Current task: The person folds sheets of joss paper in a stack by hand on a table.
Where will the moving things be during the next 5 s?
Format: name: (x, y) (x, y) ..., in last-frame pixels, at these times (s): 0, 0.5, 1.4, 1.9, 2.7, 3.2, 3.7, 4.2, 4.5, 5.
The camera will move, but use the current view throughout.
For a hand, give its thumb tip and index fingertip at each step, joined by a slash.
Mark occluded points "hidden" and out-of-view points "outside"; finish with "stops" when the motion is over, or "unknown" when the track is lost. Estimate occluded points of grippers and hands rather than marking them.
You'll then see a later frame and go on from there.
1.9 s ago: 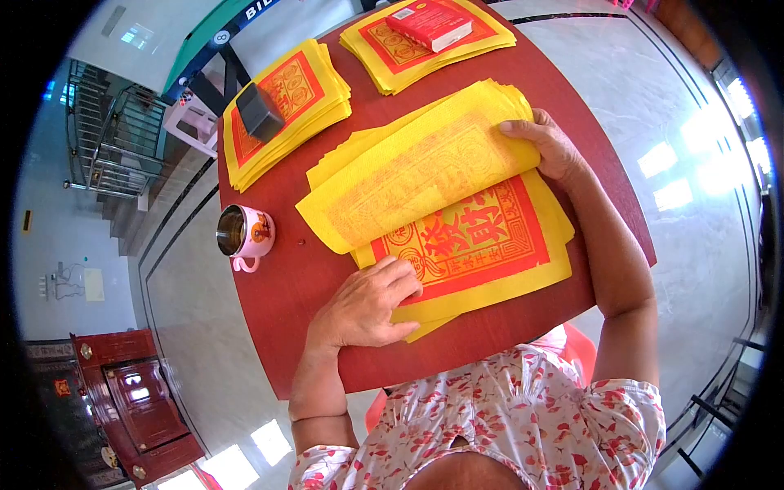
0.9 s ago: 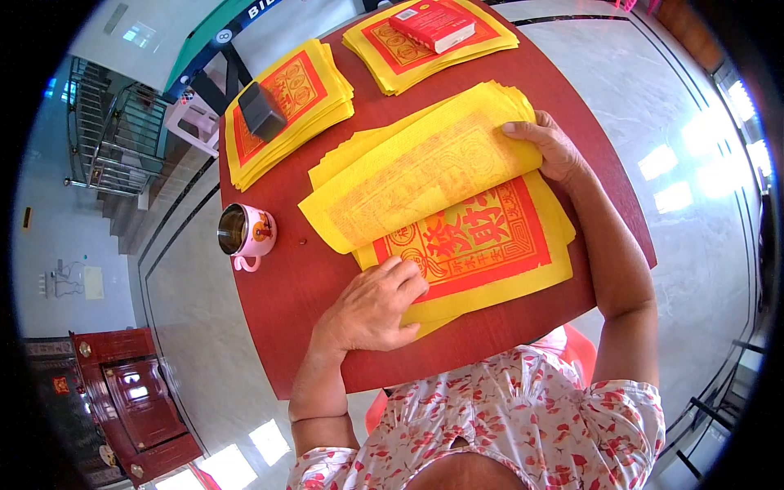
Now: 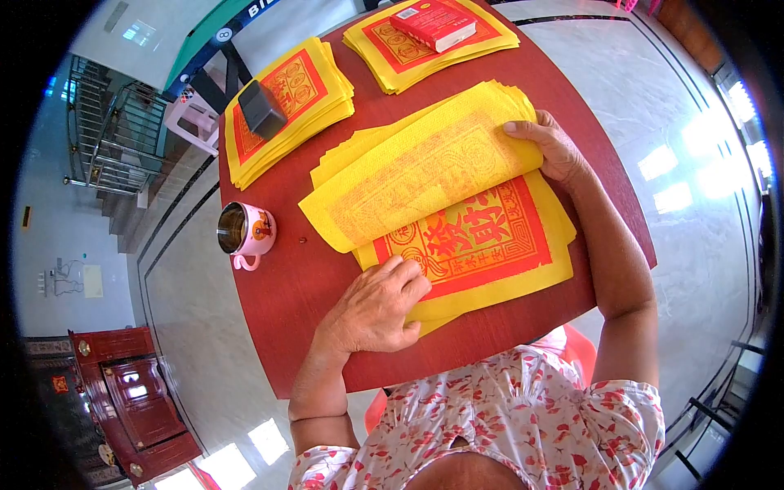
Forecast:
stack of yellow joss paper: (424, 169) (424, 169) (425, 159) (413, 154) (430, 169) stops
yellow and red joss paper sheet: (467, 239) (467, 238) (446, 206) (431, 176) hidden hidden hidden hidden hidden hidden
left hand: (412, 324)/(418, 292) (407, 318)/(418, 288) (344, 244)/(338, 241) (335, 227)/(333, 243) (418, 330)/(416, 297) (418, 326)/(417, 297) (418, 327)/(416, 297) (420, 327)/(419, 294) (424, 325)/(420, 293) (423, 320)/(419, 289)
right hand: (507, 125)/(493, 122) (506, 124)/(493, 121) (508, 122)/(493, 122) (526, 108)/(496, 115) (507, 123)/(494, 120) stops

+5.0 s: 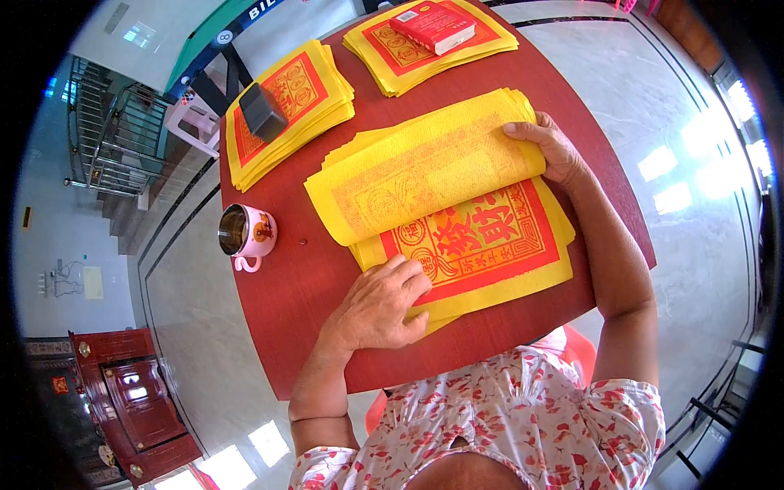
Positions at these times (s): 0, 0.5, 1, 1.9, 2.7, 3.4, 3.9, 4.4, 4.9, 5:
stack of yellow joss paper: (428, 170) (427, 171) (427, 170) (427, 169) (427, 169) (426, 168) (421, 154) (429, 166) stops
yellow and red joss paper sheet: (470, 236) (470, 236) (470, 236) (472, 235) (472, 235) (452, 224) (437, 176) (431, 173) hidden hidden
left hand: (422, 321)/(418, 291) (429, 323)/(420, 294) (425, 317)/(420, 293) (421, 312)/(419, 304) (419, 316)/(418, 299) (350, 255)/(345, 249) (337, 231)/(332, 248) (358, 255)/(345, 255) (430, 329)/(429, 299) (430, 327)/(430, 299)

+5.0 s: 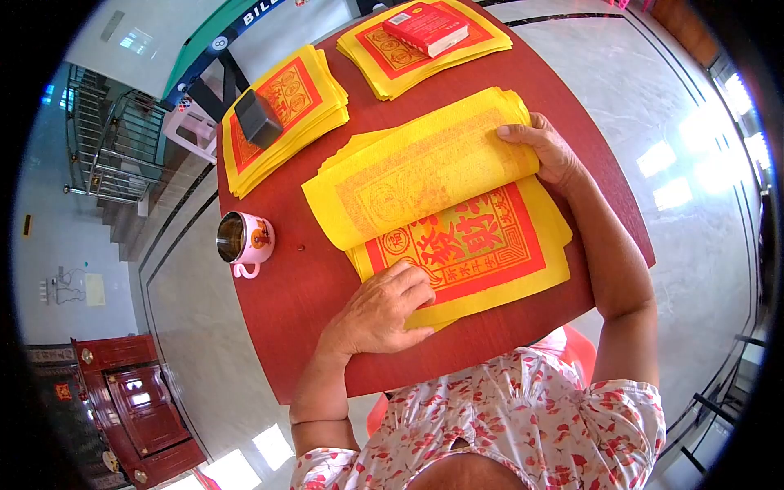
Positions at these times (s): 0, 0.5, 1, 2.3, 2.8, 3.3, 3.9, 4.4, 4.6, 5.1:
stack of yellow joss paper: (423, 170) (422, 171) (422, 171) (401, 160) (419, 169) (423, 175) stops
yellow and red joss paper sheet: (461, 241) (460, 242) (461, 242) (429, 186) (427, 191) hidden hidden hidden hidden hidden
left hand: (428, 331)/(426, 303) (428, 326)/(424, 302) (423, 319)/(426, 301) (338, 240)/(328, 249) (323, 236)/(312, 261) (422, 327)/(417, 300) (420, 329)/(419, 299) (415, 323)/(416, 298) (411, 323)/(414, 298) (377, 293)/(371, 283)
right hand: (499, 130)/(487, 126) (499, 129)/(487, 125) (500, 129)/(488, 125) (512, 116)/(491, 125) (499, 133)/(485, 128) stops

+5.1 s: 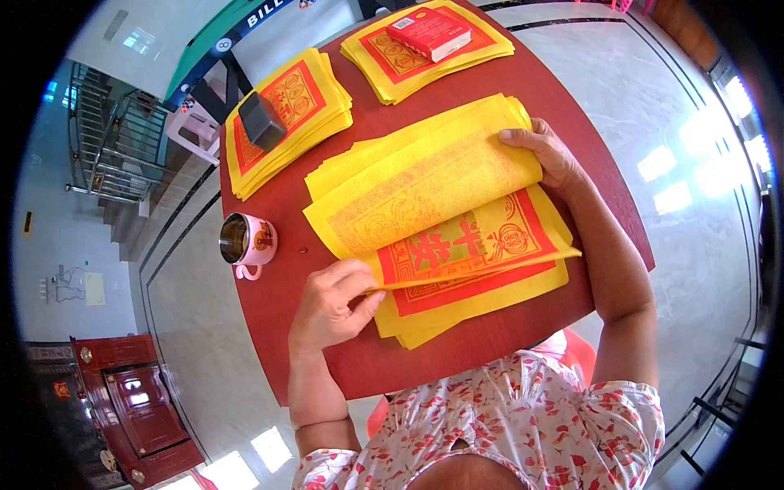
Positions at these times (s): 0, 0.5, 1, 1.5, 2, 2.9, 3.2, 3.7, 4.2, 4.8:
stack of yellow joss paper: (425, 180) (410, 165) (412, 162) (421, 170) (428, 173) (420, 170) stops
yellow and red joss paper sheet: (463, 249) (438, 199) (433, 199) (429, 193) (439, 189) hidden hidden hidden hidden hidden
left hand: (380, 295)/(374, 286) (349, 247)/(336, 257) (338, 237)/(326, 247) (372, 268)/(367, 271) (378, 261)/(369, 237) (405, 282)/(407, 269) (419, 327)/(431, 295) (409, 337)/(427, 299) stops
right hand: (501, 133)/(489, 131) (514, 117)/(492, 132) (507, 143)/(493, 134) (508, 132)/(494, 130) (509, 130)/(493, 130) (502, 138)/(502, 95) (501, 139)/(491, 105) (499, 140)/(485, 121) stops

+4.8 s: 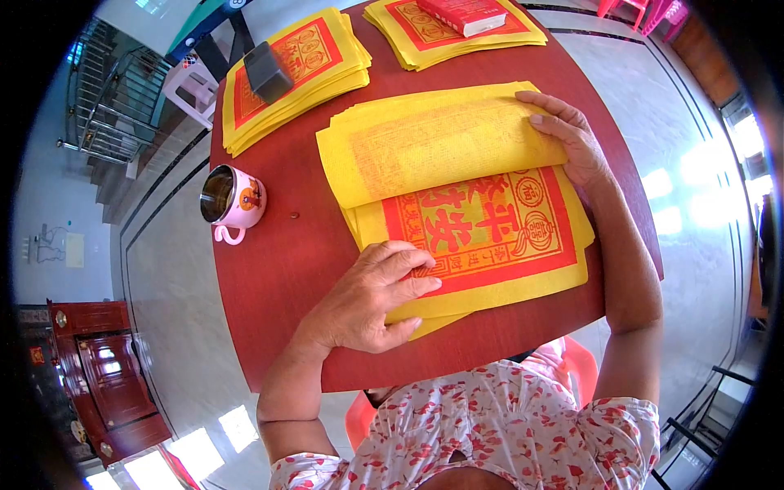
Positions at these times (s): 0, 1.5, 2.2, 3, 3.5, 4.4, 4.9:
stack of yellow joss paper: (443, 145) (443, 145) (443, 144) (430, 124) (436, 143) (439, 149) (438, 149)
yellow and red joss paper sheet: (475, 224) (476, 224) (477, 224) (464, 169) (439, 157) hidden hidden
left hand: (413, 322)/(436, 285) (426, 315)/(434, 280) (435, 317)/(434, 283) (352, 231)/(349, 236) (327, 225)/(320, 230) (413, 325)/(427, 285) (411, 322)/(425, 285)
right hand: (534, 118)/(520, 97) (533, 118)/(519, 98) (535, 119)/(518, 98) (552, 100)/(522, 99) (538, 115)/(525, 113) (535, 110)/(520, 101) (535, 110)/(520, 102)

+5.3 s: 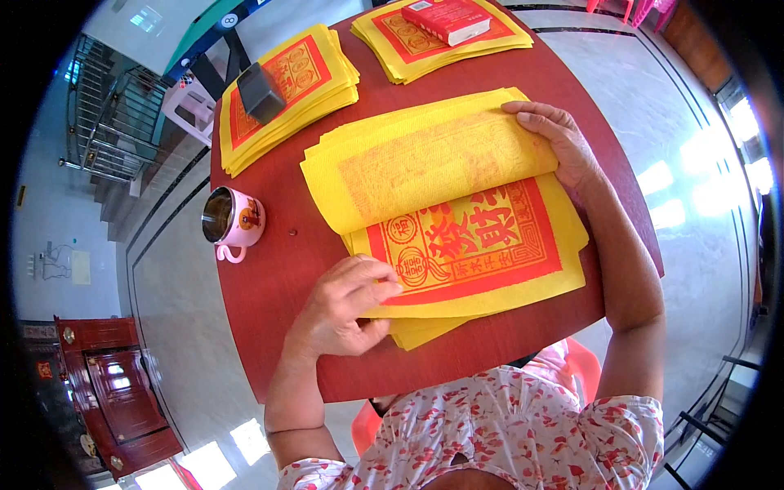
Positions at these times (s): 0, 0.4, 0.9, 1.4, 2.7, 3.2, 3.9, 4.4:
stack of yellow joss paper: (429, 162) (430, 154) (411, 137) (425, 151) (432, 165) (431, 165) (432, 164) (420, 153)
yellow and red joss paper sheet: (469, 236) (456, 210) (443, 177) (437, 174) hidden hidden hidden hidden
yellow and red joss paper sheet: hidden (477, 243) (477, 243) (477, 243) (477, 243) (473, 238) (476, 237) (456, 199)
left hand: (383, 318)/(396, 291) (350, 260)/(346, 251) (334, 239)/(331, 258) (325, 237)/(322, 255) (413, 336)/(418, 300) (413, 330)/(412, 300) (399, 309)/(394, 289) (349, 252)/(342, 245)
right hand: (521, 115)/(505, 110) (534, 95)/(504, 110) (553, 95)/(511, 108) (524, 126)/(509, 124) (518, 122)/(505, 109) stops

